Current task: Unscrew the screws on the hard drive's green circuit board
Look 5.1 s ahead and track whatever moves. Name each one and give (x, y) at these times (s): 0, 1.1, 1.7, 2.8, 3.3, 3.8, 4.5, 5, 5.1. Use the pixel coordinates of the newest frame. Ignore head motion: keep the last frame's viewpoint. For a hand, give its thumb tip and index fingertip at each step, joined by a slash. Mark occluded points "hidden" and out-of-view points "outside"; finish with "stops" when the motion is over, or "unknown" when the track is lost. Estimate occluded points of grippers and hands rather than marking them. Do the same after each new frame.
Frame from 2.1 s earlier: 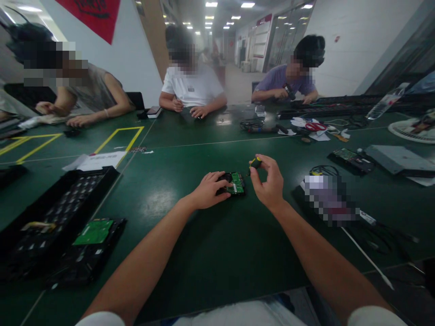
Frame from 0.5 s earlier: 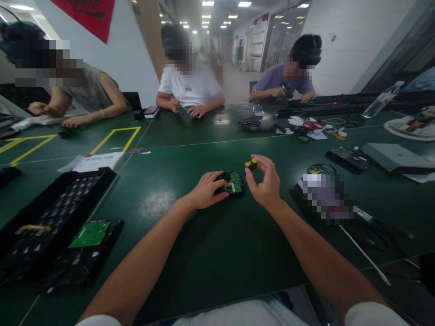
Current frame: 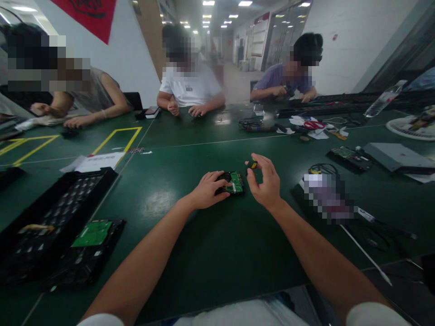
right hand: (249, 171)/(252, 155) (247, 171)/(253, 157) (245, 173)/(250, 154) (247, 171)/(251, 154) (245, 173)/(250, 153) stops

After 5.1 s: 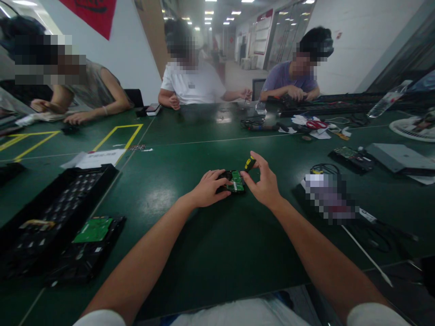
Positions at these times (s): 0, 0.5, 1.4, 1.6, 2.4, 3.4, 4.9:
yellow and black screwdriver: (248, 167) (247, 165) (248, 165) (247, 165) (248, 165) (287, 176) (255, 164)
right hand: (244, 173)/(252, 151) (245, 173)/(251, 152) (247, 171)/(252, 151) (246, 172)/(251, 152) (245, 172)/(253, 153) (287, 172)/(292, 159) (250, 169)/(263, 151)

